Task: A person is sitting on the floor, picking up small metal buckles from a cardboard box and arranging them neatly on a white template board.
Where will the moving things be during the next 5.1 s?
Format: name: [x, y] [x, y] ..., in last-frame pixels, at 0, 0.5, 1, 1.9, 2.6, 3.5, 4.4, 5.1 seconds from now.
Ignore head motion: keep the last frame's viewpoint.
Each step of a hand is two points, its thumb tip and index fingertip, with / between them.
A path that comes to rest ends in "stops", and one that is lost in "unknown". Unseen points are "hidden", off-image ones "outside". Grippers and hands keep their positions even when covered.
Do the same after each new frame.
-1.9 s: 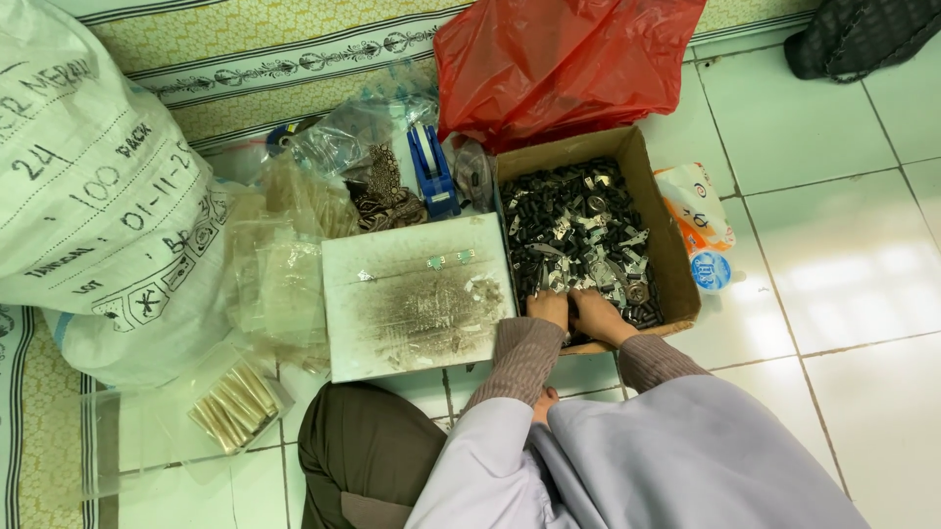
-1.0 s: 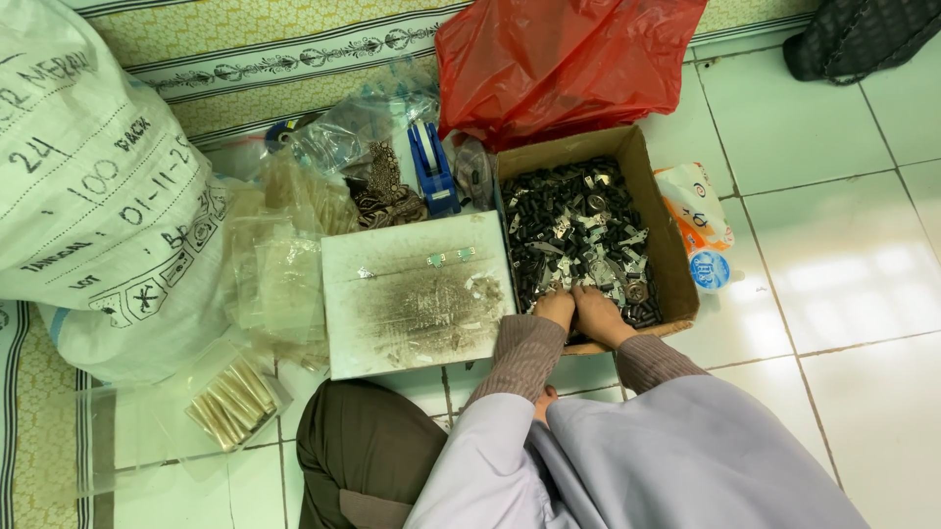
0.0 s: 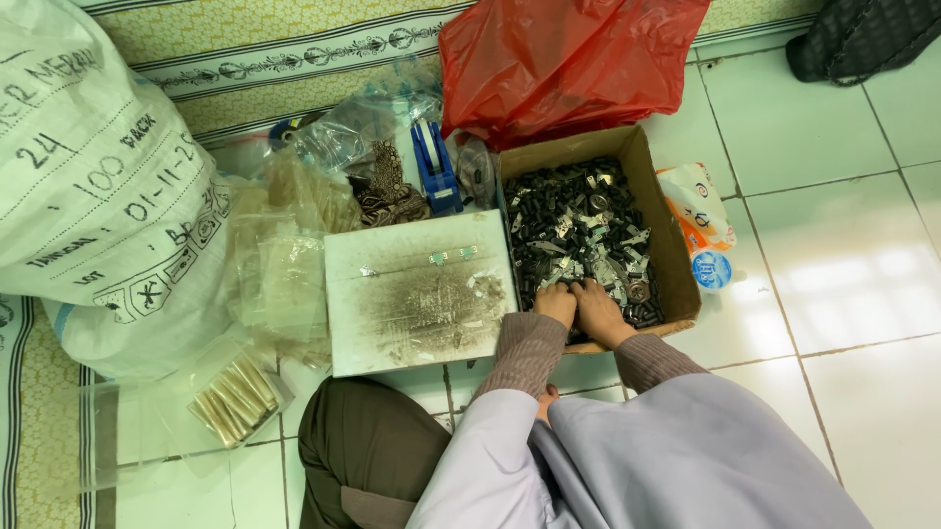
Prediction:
small silver metal buckle: hidden hidden [567, 261] [519, 267] [428, 281] [426, 270] stops
left hand: [564, 299]/[565, 297] [562, 291]/[563, 290] [560, 259]/[556, 265] [520, 275]/[508, 253] [425, 284]/[423, 277] [432, 282]/[432, 274] [476, 268]/[476, 257] [564, 318]/[572, 290]
right hand: [583, 310]/[575, 286] [583, 303]/[577, 295] [585, 262]/[583, 253] [532, 272]/[527, 265] [446, 285]/[440, 271] [452, 293]/[439, 269] [556, 250]/[565, 231] [578, 315]/[580, 279]

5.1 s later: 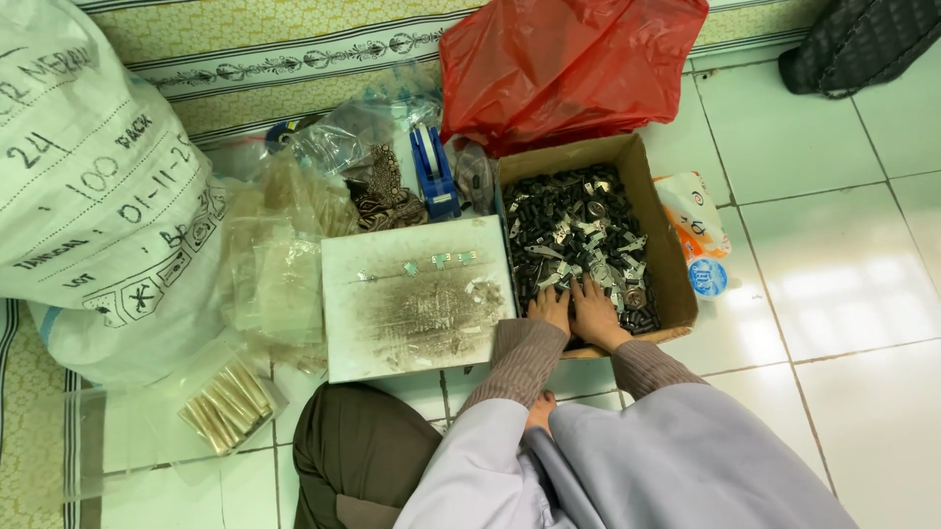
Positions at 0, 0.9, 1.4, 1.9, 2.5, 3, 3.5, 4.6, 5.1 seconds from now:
small silver metal buckle: hidden hidden [566, 272] [568, 275] [569, 271] [574, 271] [559, 264] [476, 288] [476, 282]
left hand: [558, 318]/[565, 290] [559, 304]/[559, 298] [557, 272]/[552, 267] [561, 272]/[557, 268] [570, 281]/[565, 276] [569, 281]/[565, 270] [559, 274]/[554, 271] [481, 296]/[472, 286] [478, 293]/[469, 286]
right hand: [572, 315]/[574, 279] [570, 304]/[570, 294] [584, 278]/[584, 270] [584, 269]/[582, 262] [573, 276]/[572, 271] [587, 269]/[585, 264] [565, 265]/[562, 261] [491, 287]/[489, 281] [488, 288]/[489, 283]

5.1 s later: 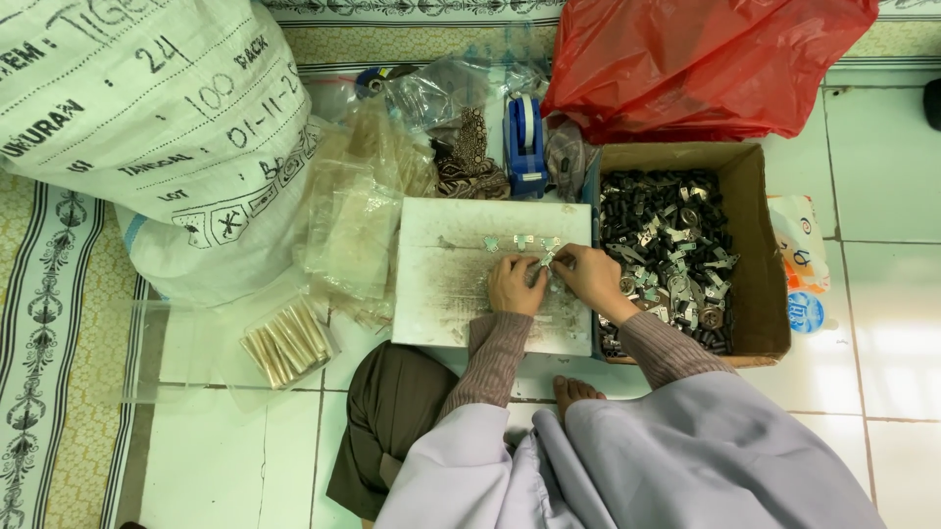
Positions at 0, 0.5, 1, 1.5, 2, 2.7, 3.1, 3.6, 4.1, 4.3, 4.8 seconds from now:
left hand: [544, 270]/[536, 262] [532, 258]/[527, 245] [618, 322]/[627, 293] [611, 303]/[615, 292] [613, 305]/[614, 309] [635, 285]/[626, 273] [636, 278]/[633, 267] [642, 276]/[639, 271] [625, 268]/[626, 265] [623, 266]/[624, 262] [640, 273]/[638, 268]
right hand: [558, 267]/[560, 262] [631, 239]/[633, 232] [621, 319]/[629, 300] [633, 321]/[634, 291] [634, 319]/[633, 303] [646, 284]/[642, 284] [666, 266]/[664, 265] [658, 272]/[654, 270] [654, 275]/[659, 260] [659, 284]/[660, 267] [658, 296]/[662, 292]

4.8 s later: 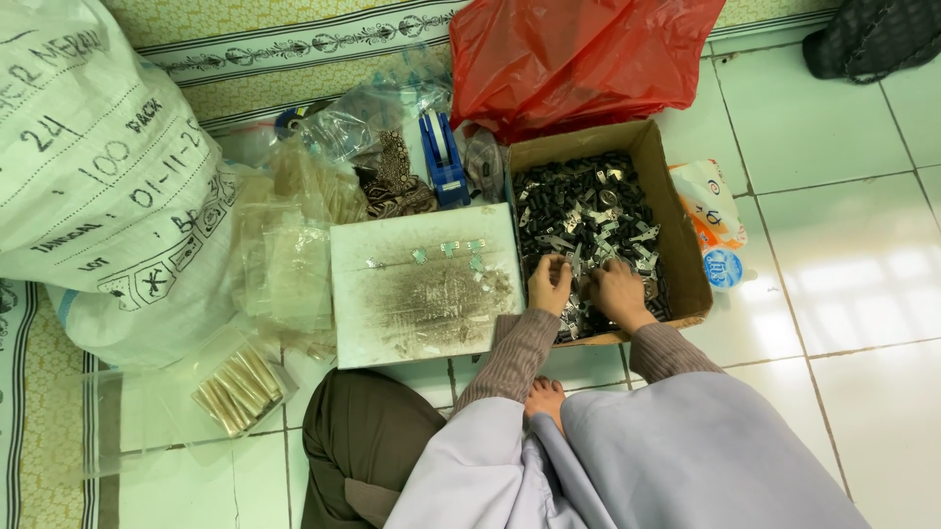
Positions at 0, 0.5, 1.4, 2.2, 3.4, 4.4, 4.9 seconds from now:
small silver metal buckle: [563, 263] [564, 262] [505, 272] [544, 318] [473, 285] [464, 272] [460, 274]
left hand: [568, 264]/[566, 260] [562, 264]/[562, 257] [502, 280]/[504, 275] [540, 321]/[543, 317] [468, 292]/[469, 288] [467, 281]/[459, 278] [453, 281]/[443, 267]
right hand: [593, 283]/[597, 279] [580, 292]/[576, 282] [587, 278]/[590, 269] [555, 280]/[555, 263] [478, 299]/[477, 301] [479, 276]/[479, 266] [512, 237]/[515, 237]

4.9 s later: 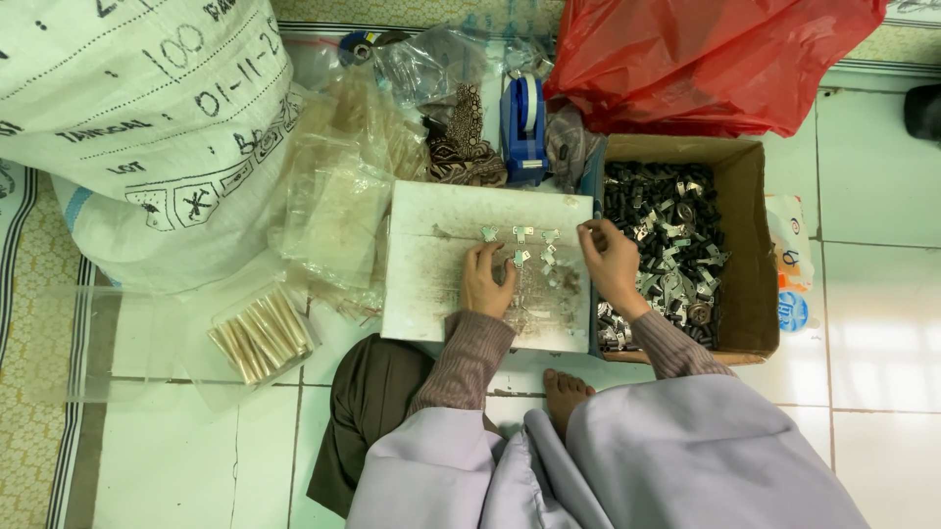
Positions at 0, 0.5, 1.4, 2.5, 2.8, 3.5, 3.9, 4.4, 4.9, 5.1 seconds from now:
left hand: [509, 263]/[502, 245] [622, 290]/[626, 277] [595, 292]/[595, 270] [640, 250]/[637, 253] [634, 245]/[634, 251] [648, 253]/[637, 237] [653, 258]/[639, 226] [635, 248]/[634, 246] stops
right hand: [583, 229]/[583, 229] [612, 297]/[617, 272] [619, 292]/[625, 274] [657, 259]/[658, 246] [674, 248]/[671, 244] [662, 250]/[657, 251] [664, 251]/[654, 255] [677, 243]/[668, 241] [659, 254]/[654, 245] [680, 234]/[674, 229]

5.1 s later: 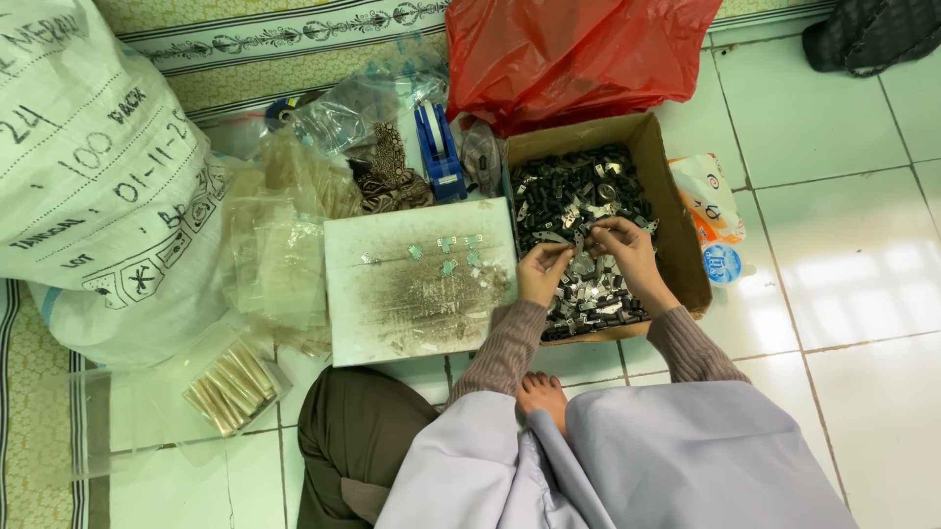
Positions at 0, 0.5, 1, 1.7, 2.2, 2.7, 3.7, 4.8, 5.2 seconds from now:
small silver metal buckle: [570, 250] [438, 279] [442, 287] [437, 286] [434, 280] [431, 277] [423, 272] stops
left hand: [571, 252]/[567, 246] [437, 287]/[422, 274] [438, 292]/[425, 295] [434, 290]/[417, 287] [429, 288]/[417, 285] [452, 271]/[445, 261] [557, 296]/[559, 291] [581, 252]/[574, 246] [580, 254]/[577, 250]
right hand: [596, 229]/[592, 225] [514, 264]/[509, 246] [463, 284]/[460, 276] [435, 286]/[432, 278] [440, 279]/[438, 269] [557, 244]/[569, 229] [575, 309]/[573, 283] [602, 263]/[600, 251] [591, 256]/[582, 253]

